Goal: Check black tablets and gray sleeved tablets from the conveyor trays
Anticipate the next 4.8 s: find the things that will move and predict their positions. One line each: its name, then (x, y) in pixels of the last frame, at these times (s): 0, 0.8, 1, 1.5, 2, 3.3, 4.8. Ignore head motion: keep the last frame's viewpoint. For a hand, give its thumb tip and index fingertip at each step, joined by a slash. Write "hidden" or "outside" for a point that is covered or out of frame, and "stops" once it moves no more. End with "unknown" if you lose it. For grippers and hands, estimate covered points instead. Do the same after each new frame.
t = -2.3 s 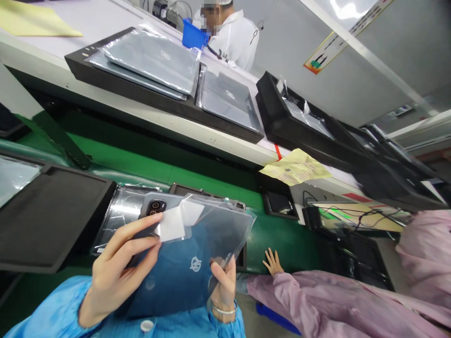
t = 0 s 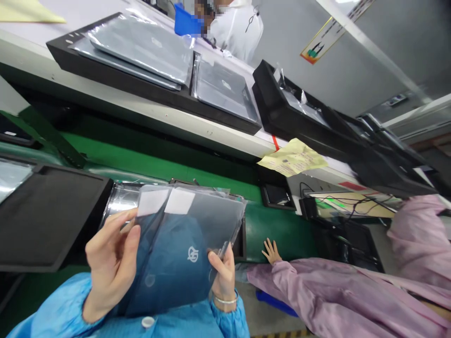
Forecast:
gray sleeved tablet: (159, 249) (177, 238) (178, 236) (178, 234) (177, 238) stops
gray sleeved tablet: (187, 251) (181, 247) (180, 245) (180, 243) (182, 247) stops
left hand: (136, 227)/(131, 211) (161, 223)/(150, 190) (162, 222)/(150, 189) (161, 221)/(156, 191) (164, 230)/(159, 202) (167, 230)/(167, 203) (169, 230)/(153, 188)
right hand: (208, 249)/(212, 233) (200, 252)/(206, 233) (199, 249)/(206, 231) (199, 247)/(205, 231) (201, 253)/(206, 237) (201, 256)/(205, 243) (202, 256)/(209, 238)

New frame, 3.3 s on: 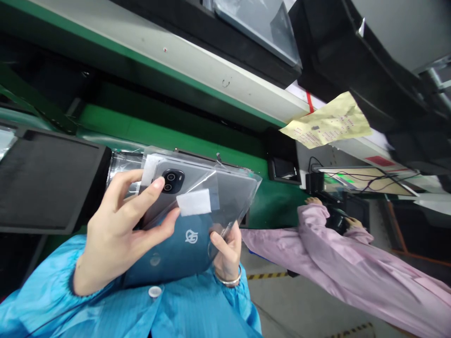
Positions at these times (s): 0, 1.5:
left hand: (171, 207)/(168, 177) (173, 208)/(146, 156)

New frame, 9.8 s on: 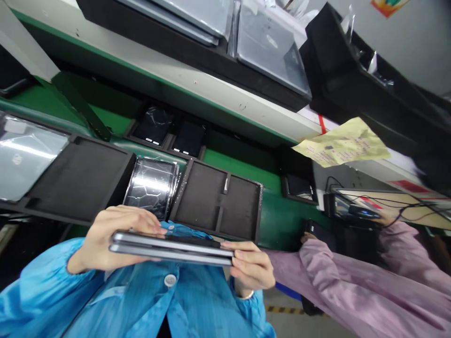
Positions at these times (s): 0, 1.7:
gray sleeved tablet: (171, 242) (204, 239)
gray sleeved tablet: (171, 254) (204, 265)
left hand: (159, 256)/(159, 238) (171, 231)/(183, 222)
right hand: (234, 271)/(233, 264) (237, 246)/(217, 237)

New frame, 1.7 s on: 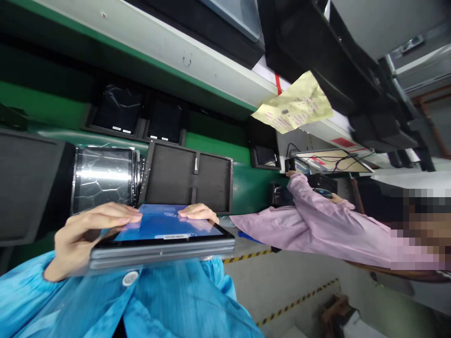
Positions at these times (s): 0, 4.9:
gray sleeved tablet: (163, 230) (165, 177)
gray sleeved tablet: (163, 257) (210, 183)
left hand: (110, 235)/(127, 220) (157, 173)/(149, 170)
right hand: (202, 226)/(185, 221) (225, 176)/(226, 168)

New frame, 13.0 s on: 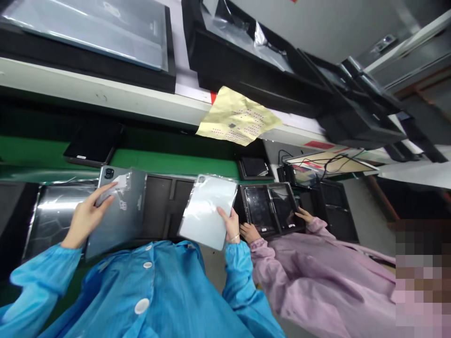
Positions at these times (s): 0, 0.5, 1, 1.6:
gray sleeved tablet: hidden (136, 242) (138, 249) (146, 245)
gray sleeved tablet: (208, 211) (202, 233) (197, 245) (181, 250)
right hand: (216, 204)/(218, 204) (214, 228)/(215, 219) (213, 239)/(214, 228) (202, 244)/(210, 220)

